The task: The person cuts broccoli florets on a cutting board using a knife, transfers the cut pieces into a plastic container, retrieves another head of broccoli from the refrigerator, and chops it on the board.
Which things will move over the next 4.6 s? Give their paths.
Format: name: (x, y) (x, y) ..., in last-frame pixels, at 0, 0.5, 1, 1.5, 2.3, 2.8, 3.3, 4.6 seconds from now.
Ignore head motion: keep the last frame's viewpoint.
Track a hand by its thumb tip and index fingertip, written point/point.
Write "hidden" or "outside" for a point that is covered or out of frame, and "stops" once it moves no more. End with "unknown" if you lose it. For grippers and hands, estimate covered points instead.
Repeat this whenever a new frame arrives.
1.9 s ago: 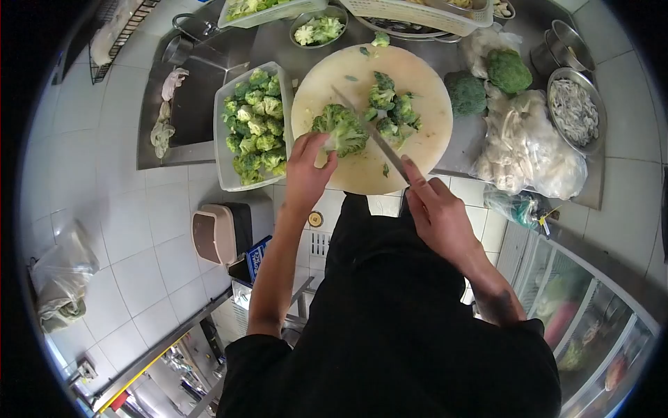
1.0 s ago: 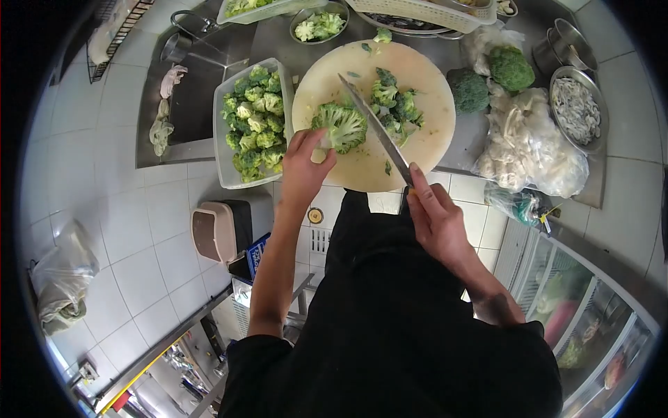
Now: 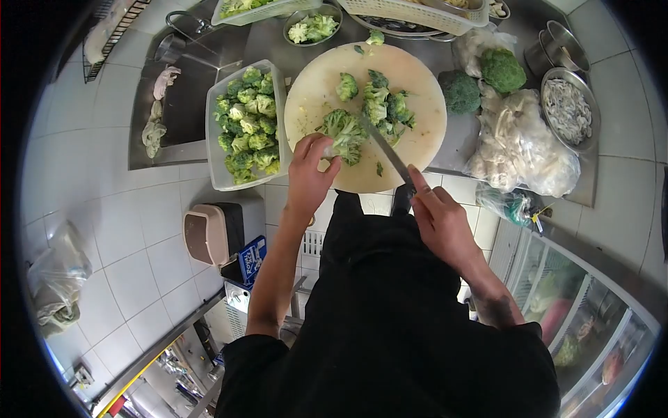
kitchen knife: (388, 152) (373, 164) (373, 161) (400, 138) (364, 136) (352, 158) (347, 151) (343, 155)
partly cut broccoli head: (341, 136) (342, 137) (342, 136) (336, 135) (325, 137) (323, 142) (319, 145) (313, 146)
left hand: (337, 159)/(329, 140) (338, 158)/(332, 137) (337, 153)/(331, 131) (327, 152)/(318, 131) (325, 167)/(320, 146) (322, 165)/(317, 145) (321, 162)/(316, 142) (319, 159)/(304, 145)
right hand: (416, 203)/(412, 168) (400, 208)/(394, 174) (404, 210)/(392, 166) (422, 182)/(417, 147) (392, 195)/(387, 157) (377, 191)/(365, 160) (371, 186)/(360, 151) (377, 191)/(353, 157)

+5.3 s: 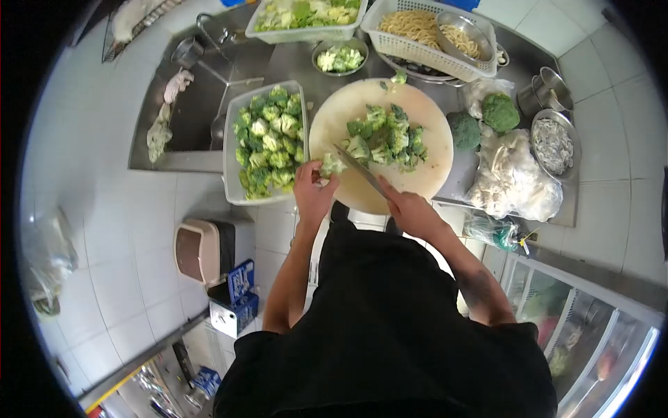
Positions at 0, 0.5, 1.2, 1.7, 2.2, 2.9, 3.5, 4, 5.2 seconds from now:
kitchen knife: (365, 175) (389, 165) (413, 187) (367, 189) (349, 172) (365, 184) (415, 179) (417, 176) (372, 177)
partly cut broccoli head: (331, 165) (326, 56) hidden hidden hidden hidden hidden hidden hidden
pale-stemmed broccoli floret: (383, 155) (383, 155) (361, 148) (345, 165) (346, 170) (342, 164) (255, 129) hidden hidden
dark broccoli floret: hidden hidden hidden (357, 129) (357, 129) (357, 129) (357, 129) (366, 128) (339, 160)
left hand: (334, 177)/(321, 164) (334, 59)/(321, 55) (343, 162)/(372, 137) (334, 181)/(329, 168) (328, 176)/(328, 170) (336, 166)/(329, 147) (259, 134)/(244, 128) (365, 139)/(365, 113) (334, 168)/(329, 164)
right hand: (393, 205)/(383, 175) (396, 208)/(403, 176) (417, 234)/(427, 203) (387, 223)/(385, 192) (370, 217)/(366, 183) (379, 223)/(379, 192) (418, 222)/(428, 193) (421, 218)/(431, 191) (386, 217)/(388, 186)

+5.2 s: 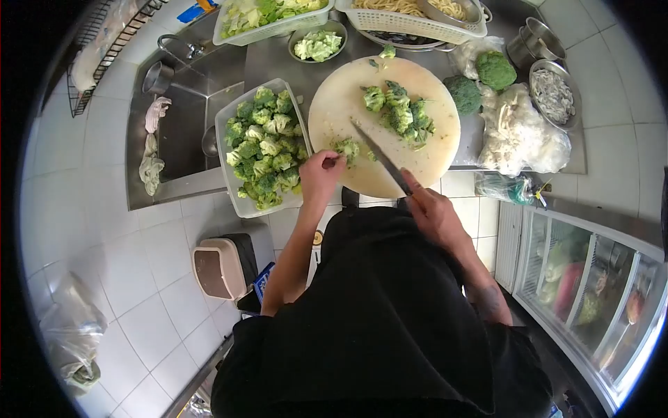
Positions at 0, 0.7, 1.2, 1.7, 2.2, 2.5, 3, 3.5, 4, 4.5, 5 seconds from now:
kitchen knife: (386, 163) (365, 164) (408, 157) (436, 147) (437, 153) (429, 160) (406, 155) (379, 147) (432, 137) (458, 155) (407, 159)
dark broccoli floret: (347, 150) (351, 155) (354, 154) (311, 152) hidden hidden hidden hidden hidden hidden hidden
broccoli floret: (373, 98) (373, 98) (373, 98) (373, 98) (378, 97) (365, 114) (371, 144) (368, 152) (261, 160) hidden hidden
long broccoli floret: hidden hidden hidden hidden hidden (397, 97) (397, 97) (397, 97) (397, 97) (399, 107) (370, 156)
left hand: (343, 160)/(336, 157) (345, 163)/(342, 160) (356, 161)/(351, 147) (326, 162)/(309, 145) (367, 102)/(386, 87) (356, 123)/(360, 105) (360, 144)/(357, 140) (358, 154)/(356, 156) (272, 156)/(265, 156) (403, 102)/(393, 90) (361, 171)/(352, 163)
right hand: (409, 201)/(405, 169) (391, 197)/(382, 166) (421, 190)/(419, 157) (449, 192)/(451, 162) (448, 195)/(454, 165) (440, 201)/(443, 171) (424, 194)/(423, 162) (399, 187)/(395, 156) (442, 185)/(445, 153) (464, 199)/(472, 169) (426, 200)/(424, 166)

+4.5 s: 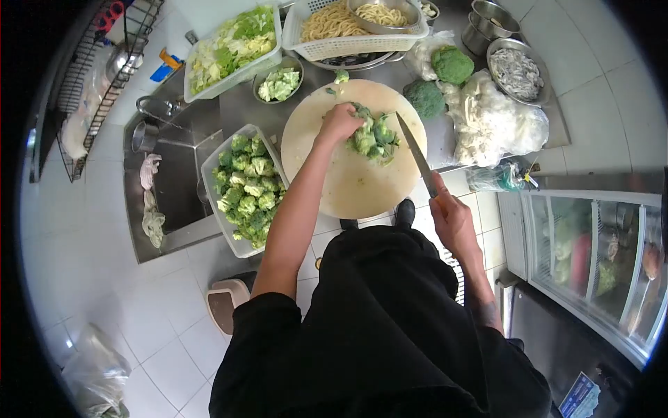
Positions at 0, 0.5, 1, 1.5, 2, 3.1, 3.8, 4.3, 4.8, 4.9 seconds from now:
kitchen knife: (421, 162) (369, 178) (319, 178) (335, 192) (367, 160) (360, 178) (354, 179) (440, 157) (432, 163) (432, 161)
long broccoli floret: (362, 127) (342, 181) (342, 195) (344, 191) (348, 176) hidden hidden hidden hidden hidden
small broccoli floret: hidden hidden (347, 172) (347, 172) (347, 172) (341, 172) (342, 171) (255, 165) hidden hidden
round broccoli floret: hidden (376, 154) (376, 154) (376, 154) (376, 154) (376, 154) (376, 154) (376, 154) (362, 155) (353, 154)
left hand: (364, 122)/(354, 112) (335, 197)/(327, 191) (338, 207)/(331, 206) (337, 205)/(329, 202) (351, 196)/(346, 185) (331, 170)/(331, 169) (331, 168)/(331, 166) (266, 166)/(252, 159) (371, 165)/(360, 154) (362, 163)/(351, 154)
right hand: (436, 203)/(438, 172) (396, 213)/(386, 181) (358, 219)/(344, 189) (373, 223)/(353, 194) (392, 200)/(386, 170) (388, 214)/(379, 184) (386, 218)/(374, 190) (448, 195)/(451, 166) (442, 208)/(447, 178) (442, 207)/(446, 179)

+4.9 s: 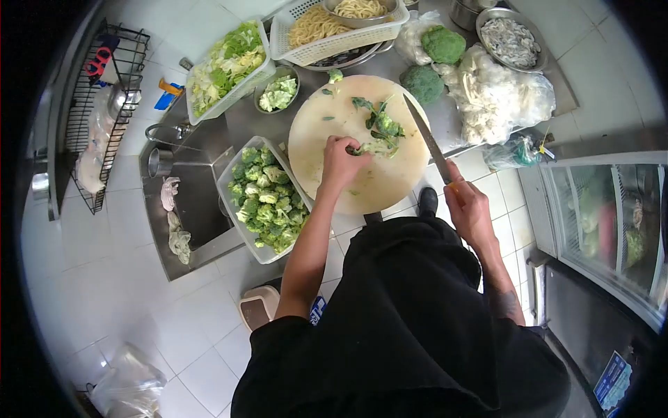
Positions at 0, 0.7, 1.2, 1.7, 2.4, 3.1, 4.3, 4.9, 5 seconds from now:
kitchen knife: (432, 145) (445, 136) (467, 146) (464, 147) (493, 146) (438, 147) (404, 179) (406, 144) (400, 141)
dark green broccoli head: (422, 85) (422, 85) (422, 85) (422, 85) (430, 83) (363, 142) (359, 150) (350, 144) (349, 143)
leafy broccoli floret: (386, 125) (381, 122) (263, 154) hidden hidden hidden hidden hidden hidden
small light green floret: (335, 76) (335, 76) (335, 76) (316, 84) hidden hidden hidden hidden hidden
left hand: (367, 157)/(355, 150) (393, 117)/(377, 114) (277, 148)/(263, 145) (328, 82)/(313, 79) (438, 90)/(425, 56) (339, 121)/(342, 123) (359, 155)/(345, 147) (350, 143)/(336, 127) (350, 142)/(335, 125)
right hand: (449, 191)/(449, 161) (460, 175)/(460, 145) (476, 185)/(481, 160) (475, 189)/(479, 162) (495, 186)/(504, 161) (454, 186)/(454, 159) (431, 213)/(421, 183) (433, 190)/(425, 158) (425, 186)/(422, 153)

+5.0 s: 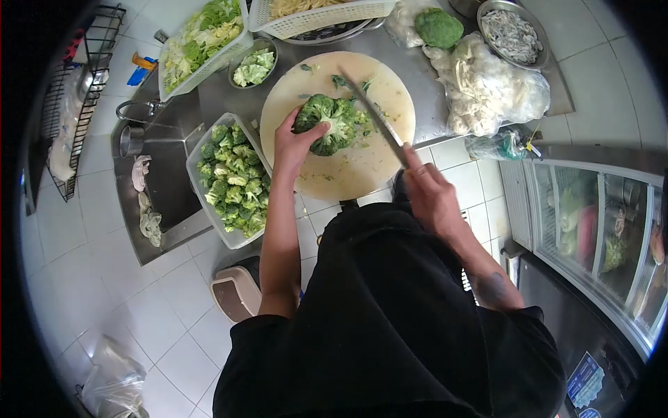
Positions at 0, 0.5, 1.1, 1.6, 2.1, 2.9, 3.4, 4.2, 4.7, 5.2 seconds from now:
kitchen knife: (383, 127) (393, 137) (371, 170) (369, 163) (362, 163) (371, 135) (342, 179) (354, 162) (333, 147) (344, 171)
dark green broccoli head: (326, 124) (317, 135) (317, 140) (308, 141) (308, 140) (300, 154) (293, 157) (296, 167) (285, 149) (276, 142)
left hand: (326, 124)/(311, 104) (319, 139)/(300, 122) (322, 150)/(303, 136) (309, 153)/(286, 140) (307, 150)/(286, 144) (304, 159)/(280, 145) (297, 160)/(276, 150) (301, 173)/(277, 156) (295, 167)/(265, 143) (286, 160)/(256, 135)
right hand: (407, 179)/(406, 144) (416, 180)/(411, 148) (403, 203)/(391, 175) (403, 197)/(392, 163) (390, 195)/(379, 162) (395, 169)/(386, 137) (375, 209)/(358, 179) (387, 196)/(375, 164) (382, 200)/(367, 164) (390, 208)/(374, 176)

